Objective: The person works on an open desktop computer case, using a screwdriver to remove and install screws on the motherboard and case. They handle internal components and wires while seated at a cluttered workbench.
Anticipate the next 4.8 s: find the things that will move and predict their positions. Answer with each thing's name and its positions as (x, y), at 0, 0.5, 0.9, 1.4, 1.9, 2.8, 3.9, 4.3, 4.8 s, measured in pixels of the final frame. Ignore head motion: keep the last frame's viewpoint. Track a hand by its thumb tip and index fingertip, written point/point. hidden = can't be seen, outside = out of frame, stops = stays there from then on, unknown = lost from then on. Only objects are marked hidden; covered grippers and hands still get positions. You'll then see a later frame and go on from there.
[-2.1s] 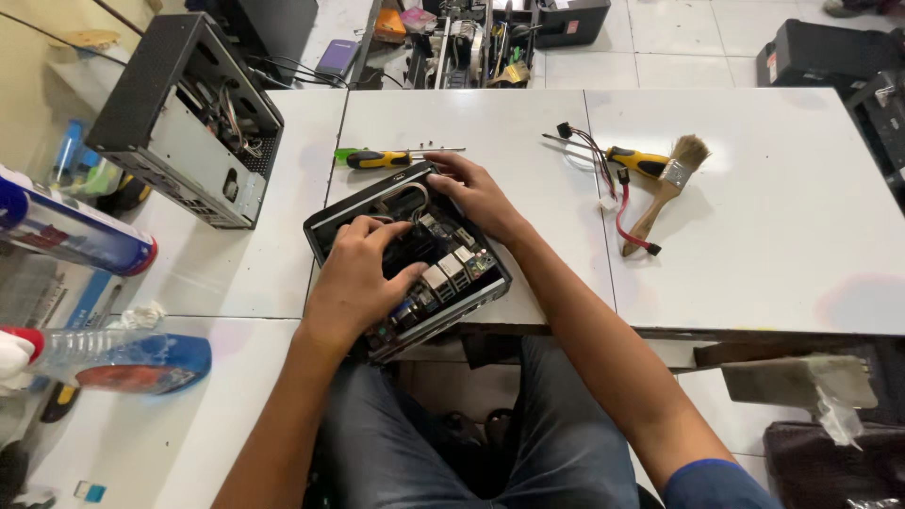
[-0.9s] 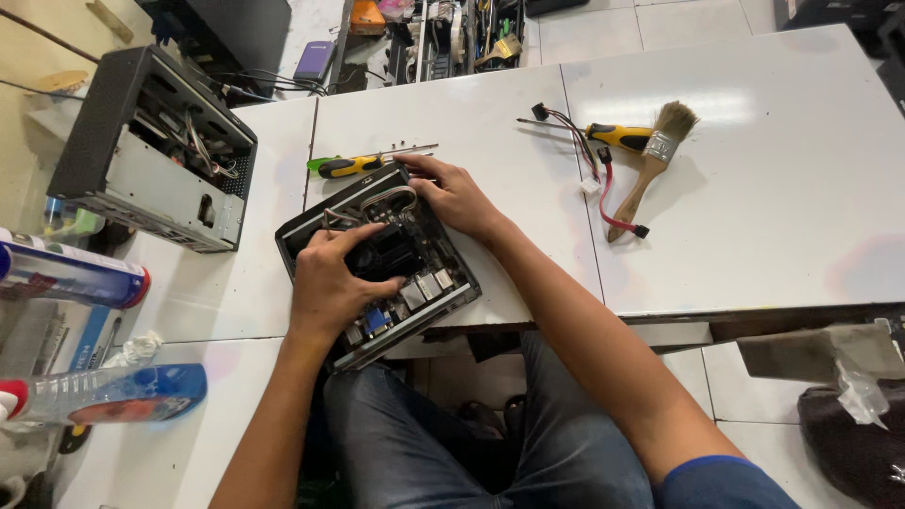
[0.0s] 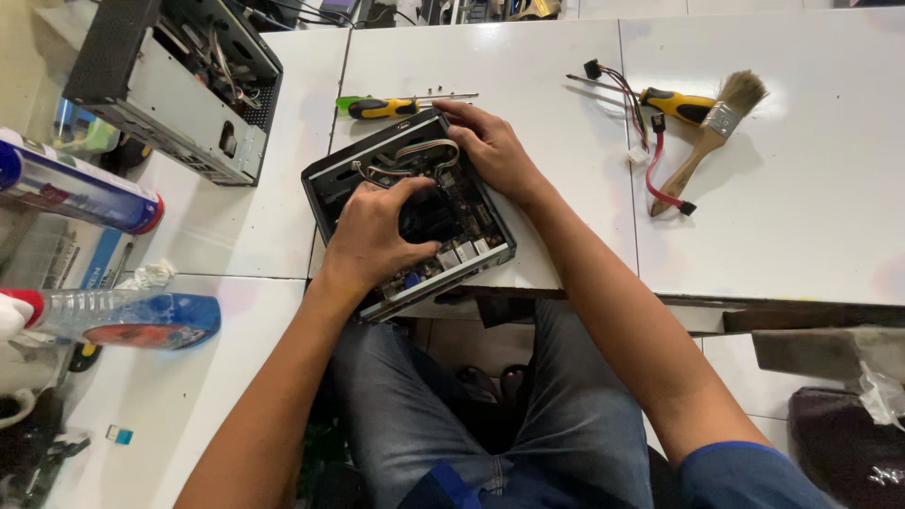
motherboard with black cooling fan: (416, 226) (413, 228) (412, 229) (413, 225) (408, 236) (409, 236) (405, 238) stops
left hand: (435, 246)/(431, 183) (434, 256)/(425, 191) (461, 239)/(429, 192) (510, 263)/(435, 186) (491, 295)/(429, 201) (481, 313)/(442, 208) (458, 327)/(445, 221) (438, 324)/(442, 226) (441, 318)/(440, 228)
right hand: (446, 127)/(428, 97) (449, 126)/(432, 98) (450, 127)/(432, 99) (452, 128)/(434, 105) (455, 118)/(439, 109) (467, 119)/(467, 128) (556, 74)/(532, 94) (509, 87)/(501, 115) (492, 104)/(498, 124)

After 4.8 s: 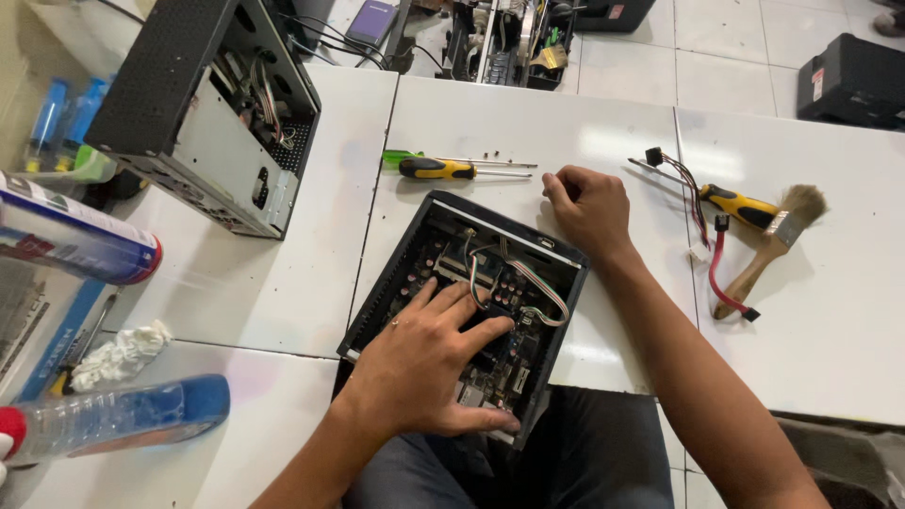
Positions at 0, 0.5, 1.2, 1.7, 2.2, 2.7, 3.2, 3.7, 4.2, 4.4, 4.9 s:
small metal screw: hidden (511, 160) (511, 160) (511, 160) (511, 160) (507, 155) (503, 149) (499, 142) (433, 165) (423, 163) (415, 160)
left hand: (516, 433)/(511, 322) (512, 398)/(510, 321) (501, 383)/(508, 325) (498, 378)/(505, 324) (498, 374)/(506, 324) (499, 375)/(506, 327) (500, 377)/(504, 326) (446, 175)/(439, 155) (439, 177)/(425, 168) (429, 162)/(420, 149) (416, 163)/(409, 149)
right hand: (547, 177)/(548, 196) (531, 147)/(526, 145) (530, 155)/(520, 152) (533, 155)/(528, 152) (509, 189)/(506, 177) (515, 158)/(514, 152) (515, 165)/(513, 163) (499, 144)/(502, 116) (438, 168)/(433, 130) (430, 168)/(429, 126) (460, 153)/(453, 140)

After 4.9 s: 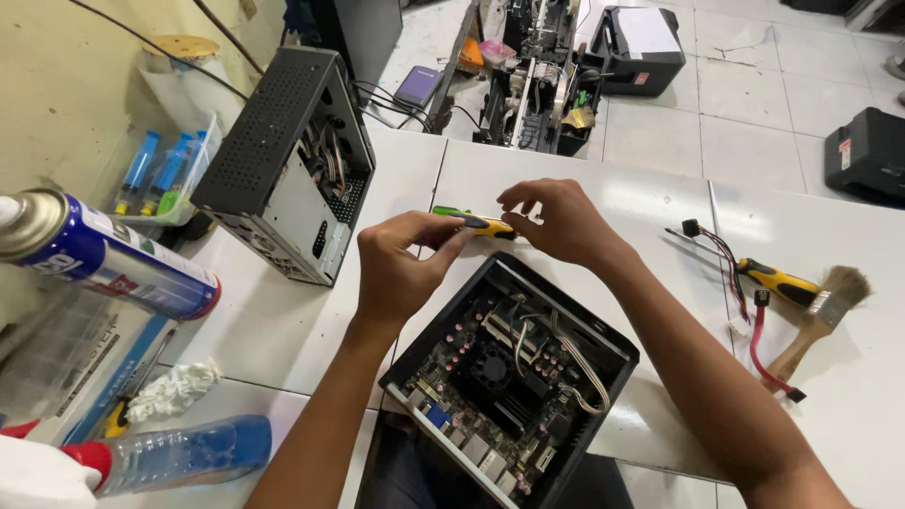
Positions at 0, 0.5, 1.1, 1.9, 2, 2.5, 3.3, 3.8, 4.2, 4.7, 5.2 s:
yellow and black screwdriver: (495, 229) (496, 227) (563, 211) (533, 232) (531, 233) (511, 241) (537, 222) (541, 221) (543, 220) (557, 205) (558, 206)
small metal screw: (471, 229) (471, 240) (471, 253) (461, 262) (460, 263) hidden hidden hidden hidden hidden hidden
left hand: (471, 231)/(467, 219) (467, 245)/(469, 237) (469, 257)/(467, 248) (471, 265)/(465, 258) (470, 266)/(464, 259) (474, 269)/(467, 268) (498, 284)/(494, 274) (503, 280)/(505, 254) (501, 281)/(507, 254) (506, 272)/(507, 240) (502, 272)/(505, 234)
right hand: (506, 219)/(499, 206) (503, 240)/(500, 223) (526, 241)/(538, 206) (505, 259)/(517, 230) (501, 261)/(513, 232) (482, 258)/(510, 236) (506, 254)/(526, 216) (513, 255)/(530, 216) (514, 255)/(531, 213) (526, 235)/(548, 201) (526, 236)/(548, 198)

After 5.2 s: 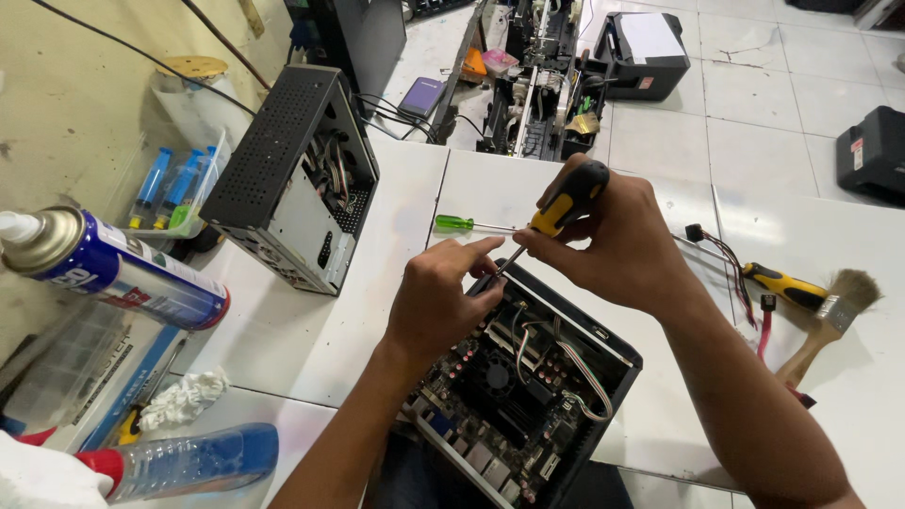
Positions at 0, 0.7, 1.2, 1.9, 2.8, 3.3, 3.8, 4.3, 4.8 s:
yellow and black screwdriver: (556, 213) (529, 227) (520, 234) (517, 236) (517, 239) (513, 245) (509, 247) stops
left hand: (503, 279)/(505, 241) (532, 508)/(574, 392) outside/(574, 387) (584, 493)/(555, 373) (521, 431)/(552, 382) (520, 449)/(546, 377) (531, 487)/(545, 379) outside/(546, 385) outside/(548, 389)
right hand: (524, 244)/(545, 206) (499, 260)/(531, 236) (494, 263)/(523, 239) (492, 265)/(519, 242) (493, 268)/(517, 248) (488, 273)/(510, 247) (484, 276)/(506, 249) stops

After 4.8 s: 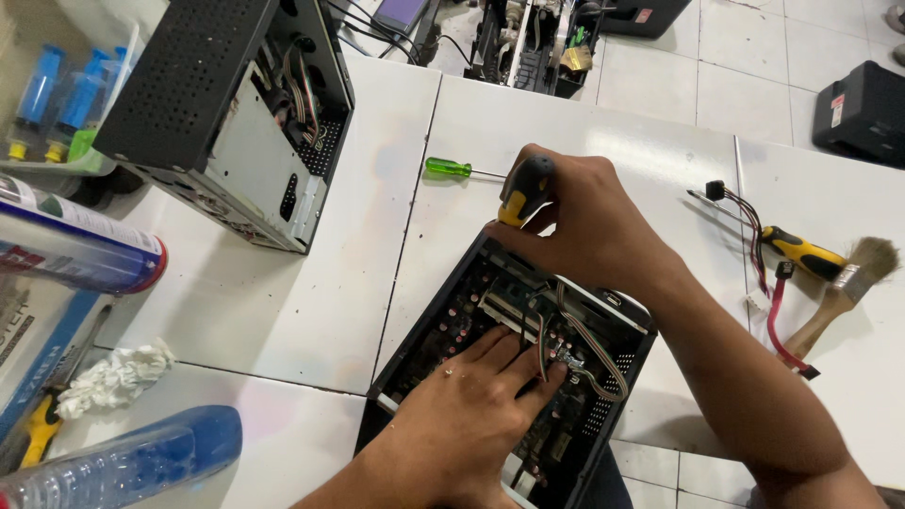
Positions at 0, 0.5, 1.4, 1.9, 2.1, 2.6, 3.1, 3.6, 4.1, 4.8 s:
yellow and black screwdriver: (519, 201) (517, 200) (517, 209) (519, 213) (523, 220) (524, 213) (525, 220) (527, 217) (528, 227) (525, 231)
left hand: (553, 505)/(561, 367) (546, 508)/(561, 366) outside/(560, 365) outside/(561, 365) outside/(560, 366) outside/(560, 365) outside/(560, 365) outside/(560, 366) outside/(561, 364) outside/(559, 363)
right hand: (488, 238)/(517, 206) (487, 233)/(507, 208) (490, 229)/(492, 189) (502, 233)/(503, 187) (515, 233)/(501, 195) (510, 234)/(517, 199) (511, 223)/(491, 190) (499, 225)/(496, 188) (525, 239)/(501, 194) (516, 245)/(499, 226)

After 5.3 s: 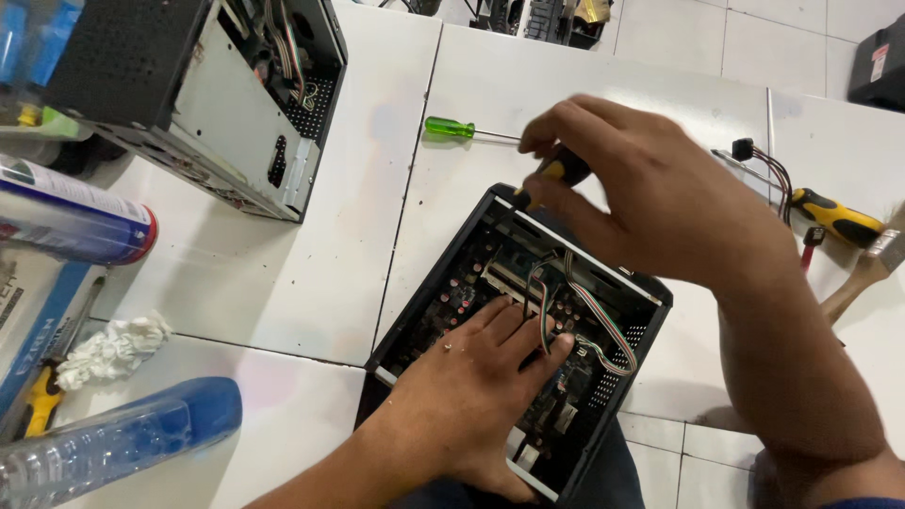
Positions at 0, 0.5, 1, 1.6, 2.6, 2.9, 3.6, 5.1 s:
yellow and black screwdriver: (549, 174) (538, 188) (540, 177) (531, 186) (528, 187) (527, 187) (520, 185) (534, 180)
right hand: (532, 182)/(529, 148) (513, 199)/(506, 158) (530, 195)/(524, 153) (500, 181)/(540, 164) (464, 210)/(452, 200) (498, 204)/(489, 162) (499, 182)/(456, 204) (524, 163)/(539, 141)

